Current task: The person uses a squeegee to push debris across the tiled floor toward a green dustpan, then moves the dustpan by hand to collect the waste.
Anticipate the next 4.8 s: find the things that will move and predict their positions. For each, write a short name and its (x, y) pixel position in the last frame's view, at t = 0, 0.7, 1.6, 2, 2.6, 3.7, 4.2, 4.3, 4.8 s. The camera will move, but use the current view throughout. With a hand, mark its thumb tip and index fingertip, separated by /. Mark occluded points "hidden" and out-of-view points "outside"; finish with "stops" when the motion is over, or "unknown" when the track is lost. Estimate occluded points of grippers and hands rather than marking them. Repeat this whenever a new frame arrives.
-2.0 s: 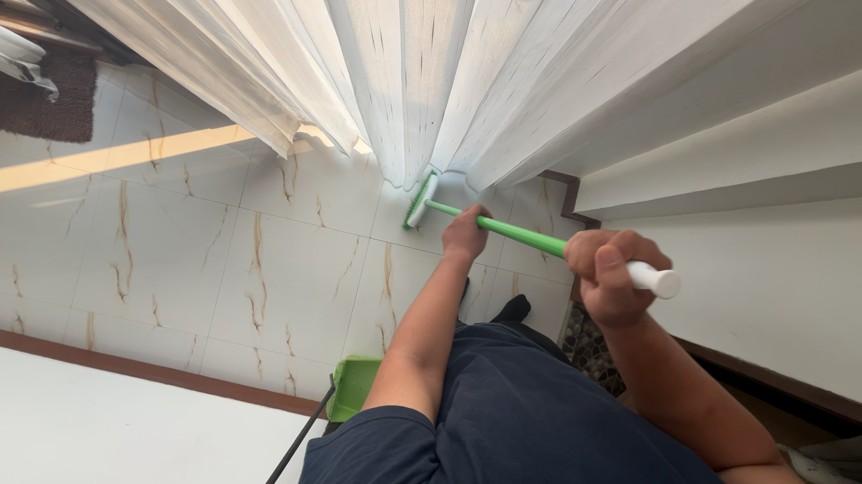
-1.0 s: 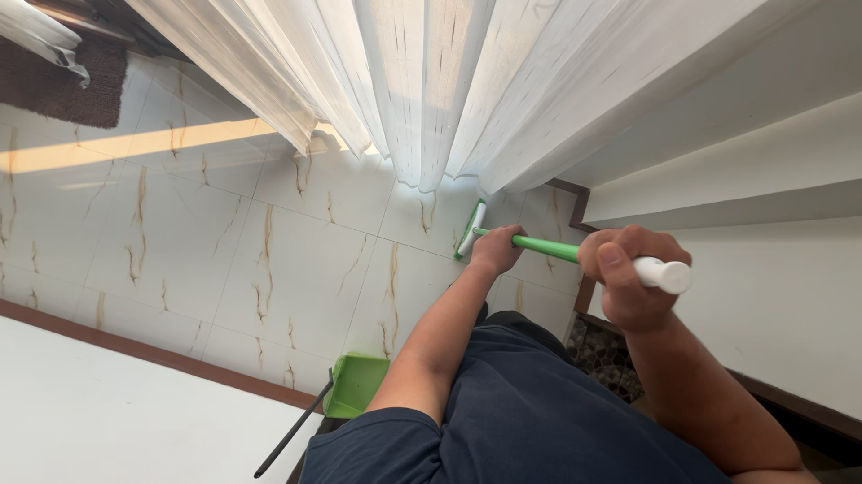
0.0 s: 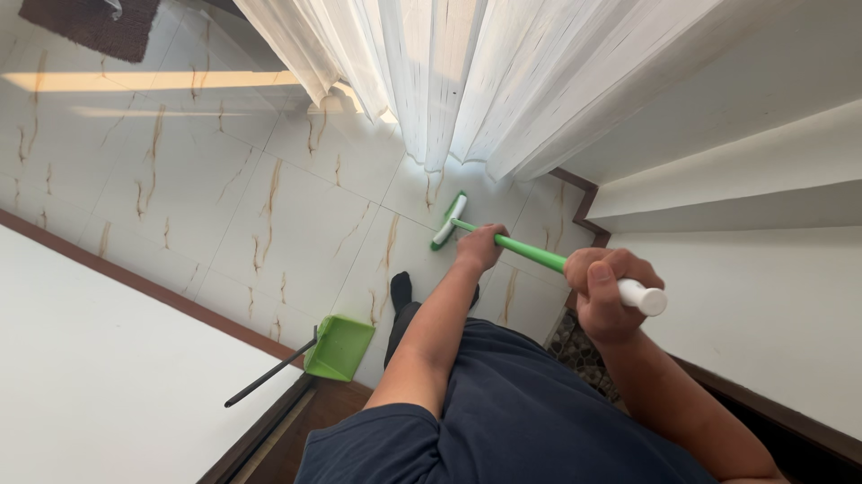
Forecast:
green and white squeegee broom: (521, 250) (479, 248) (419, 230) (410, 222) (397, 221) (437, 174) (424, 142) (413, 137) (375, 104)
left hand: (501, 241)/(504, 240) (473, 243)/(476, 241) (432, 228)/(436, 225) (433, 227)/(435, 223) (423, 223)/(426, 220) (447, 192)/(449, 188) (449, 176)/(451, 171) (444, 172)/(446, 166) (409, 141)/(410, 136)
right hand: (598, 266)/(602, 289) (518, 256)/(526, 284) (416, 234)/(426, 265) (399, 217)/(411, 252) (380, 215)/(391, 249) (435, 130)/(452, 162) (390, 60)/(404, 99) (358, 51)/(376, 87) (330, 11)/(346, 50)

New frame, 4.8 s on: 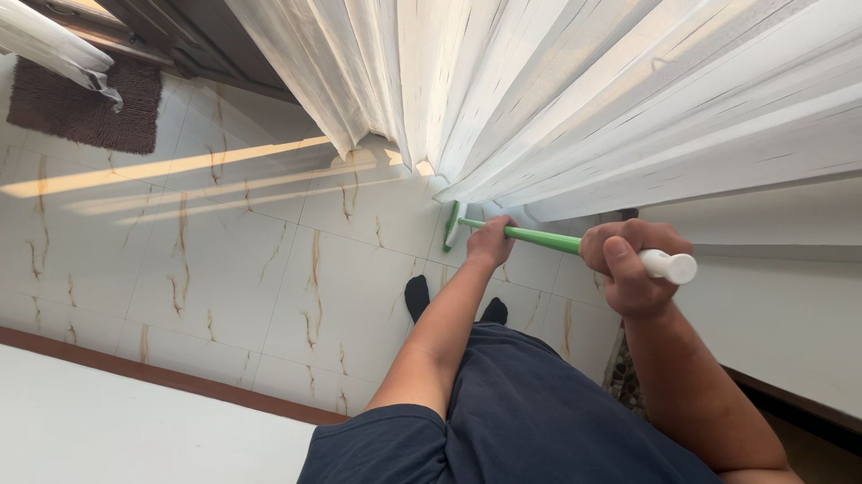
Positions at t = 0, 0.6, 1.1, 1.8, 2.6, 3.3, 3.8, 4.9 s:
green and white squeegee broom: (529, 237) (496, 228) (495, 229) (474, 224) (469, 214) (486, 200) (450, 190) (384, 176)
left hand: (514, 234)/(514, 229) (486, 227)/(487, 225) (496, 233)/(495, 226) (480, 230)/(480, 222) (471, 222)/(470, 215) (482, 211)/(481, 205) (452, 201)/(453, 196) (413, 193)/(414, 191)
right hand: (615, 240)/(627, 270) (538, 230)/(562, 254) (522, 217)/(548, 246) (485, 207)/(507, 239) (492, 194)/(515, 223) (514, 163)/(535, 191) (471, 152)/(498, 181) (333, 114)/(360, 152)

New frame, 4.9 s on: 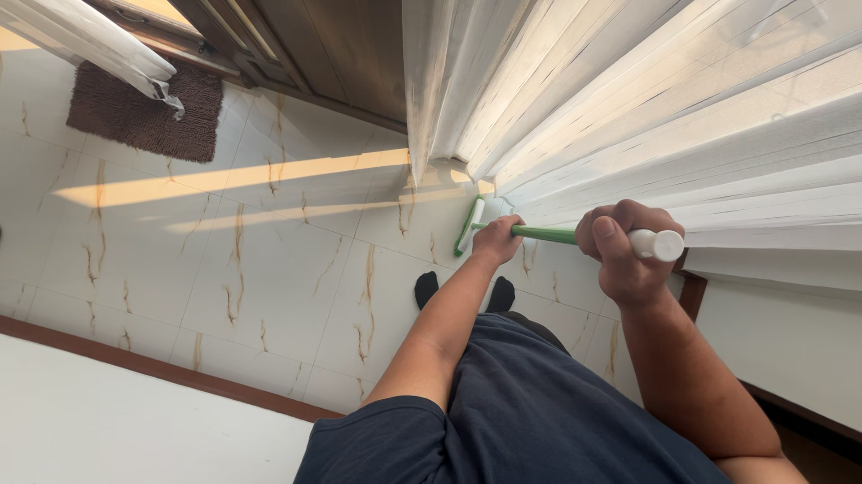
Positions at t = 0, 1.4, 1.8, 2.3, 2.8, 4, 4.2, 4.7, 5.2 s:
green and white squeegee broom: (536, 233) (497, 223) (512, 220) (535, 209) (498, 212) (402, 169) (397, 172) (344, 162) (338, 168)
left hand: (521, 233)/(521, 230) (485, 217)/(486, 214) (499, 222)/(498, 220) (509, 211)/(509, 208) (478, 212)/(477, 210) (423, 186)/(425, 183) (425, 188)/(426, 186) (381, 174)/(386, 172) (368, 176)/(375, 173)
right hand: (604, 217)/(617, 250) (569, 225)/(582, 257) (574, 194)/(588, 230) (629, 183)/(642, 218) (564, 190)/(577, 220) (376, 112)/(379, 126) (354, 110)/(369, 145) (273, 120)/(240, 128) (270, 146)/(307, 159)

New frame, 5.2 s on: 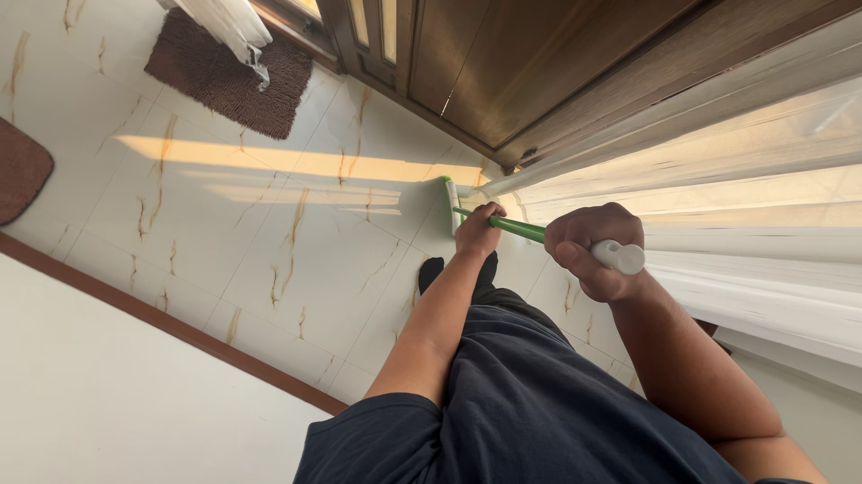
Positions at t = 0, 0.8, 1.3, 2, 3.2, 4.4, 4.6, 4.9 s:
green and white squeegee broom: (515, 227) (523, 213) (534, 207) (536, 206) (483, 216) (476, 212) (479, 218) (467, 231)
left hand: (497, 217)/(502, 216) (506, 203)/(513, 199) (508, 199)/(516, 197) (510, 197)/(514, 195) (464, 207)/(467, 205) (466, 203)/(462, 199) (467, 205)/(468, 199) (442, 215)/(445, 211)
right hand: (559, 246)/(588, 265) (571, 247)/(594, 253) (610, 233)/(636, 242) (614, 211)/(625, 229) (544, 214)/(572, 234) (558, 204)/(570, 206) (519, 237)/(553, 247) (533, 258)/(571, 251)

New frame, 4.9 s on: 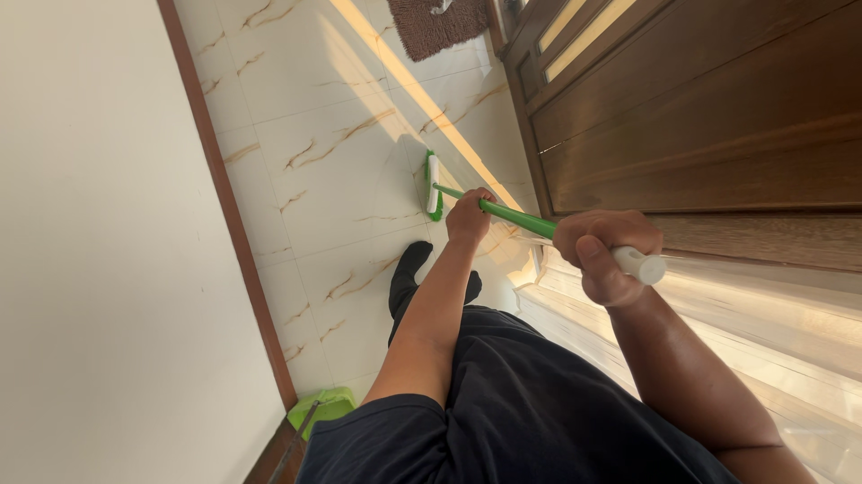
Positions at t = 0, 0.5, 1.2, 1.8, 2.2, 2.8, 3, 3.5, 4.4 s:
green and white squeegee broom: (509, 215) (511, 204) (455, 195) (420, 187) (395, 190) (413, 178) (400, 179) (404, 177) (361, 199)
left hand: (486, 203)/(492, 202) (503, 193)/(512, 193) (464, 188)/(474, 188) (438, 184)/(444, 182) (411, 184)/(419, 185) (428, 177)/(433, 175) (414, 178)/(418, 179) (423, 170)/(430, 170) (382, 184)/(387, 176)
right hand: (580, 238)/(607, 263) (521, 228)/(542, 241) (439, 217)/(477, 235) (405, 200)/(441, 224) (373, 195)/(416, 212) (382, 165)/(423, 183) (374, 164)/(419, 179) (371, 184)/(413, 203) (323, 247)/(366, 238)

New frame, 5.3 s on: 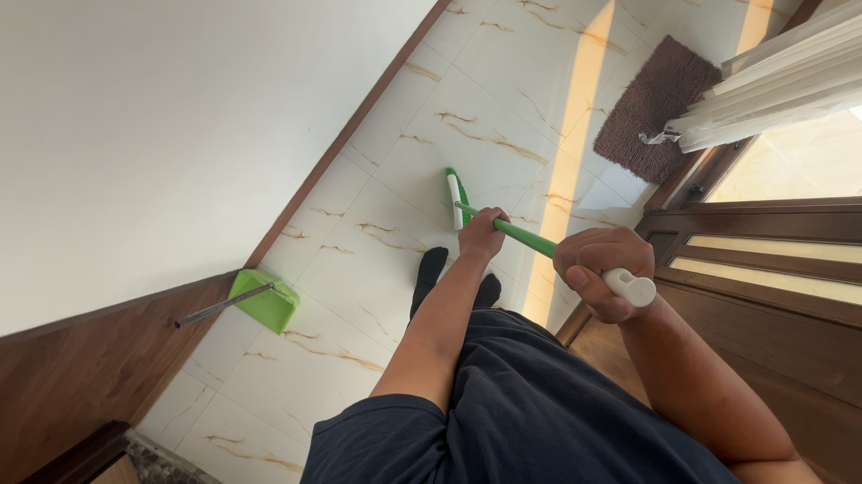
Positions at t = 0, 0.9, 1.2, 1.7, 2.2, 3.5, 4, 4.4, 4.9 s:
green and white squeegee broom: (519, 234) (509, 226) (505, 225) (492, 237) (511, 241) (442, 255) (404, 256) (323, 295) (267, 300)
left hand: (500, 226)/(507, 225) (495, 222)/(500, 220) (496, 222)/(503, 220) (479, 227)/(483, 226) (492, 226)/(499, 224) (455, 238)/(460, 235) (420, 240)/(423, 234) (327, 268)/(327, 256) (252, 305)/(249, 299)
right hand: (570, 268)/(604, 286) (564, 257)/(600, 276) (555, 265)/(590, 285) (546, 267)/(561, 285) (568, 280)/(574, 298) (430, 289)/(414, 296) (378, 291)/(396, 308) (362, 270)/(395, 295) (297, 285)/(341, 303)

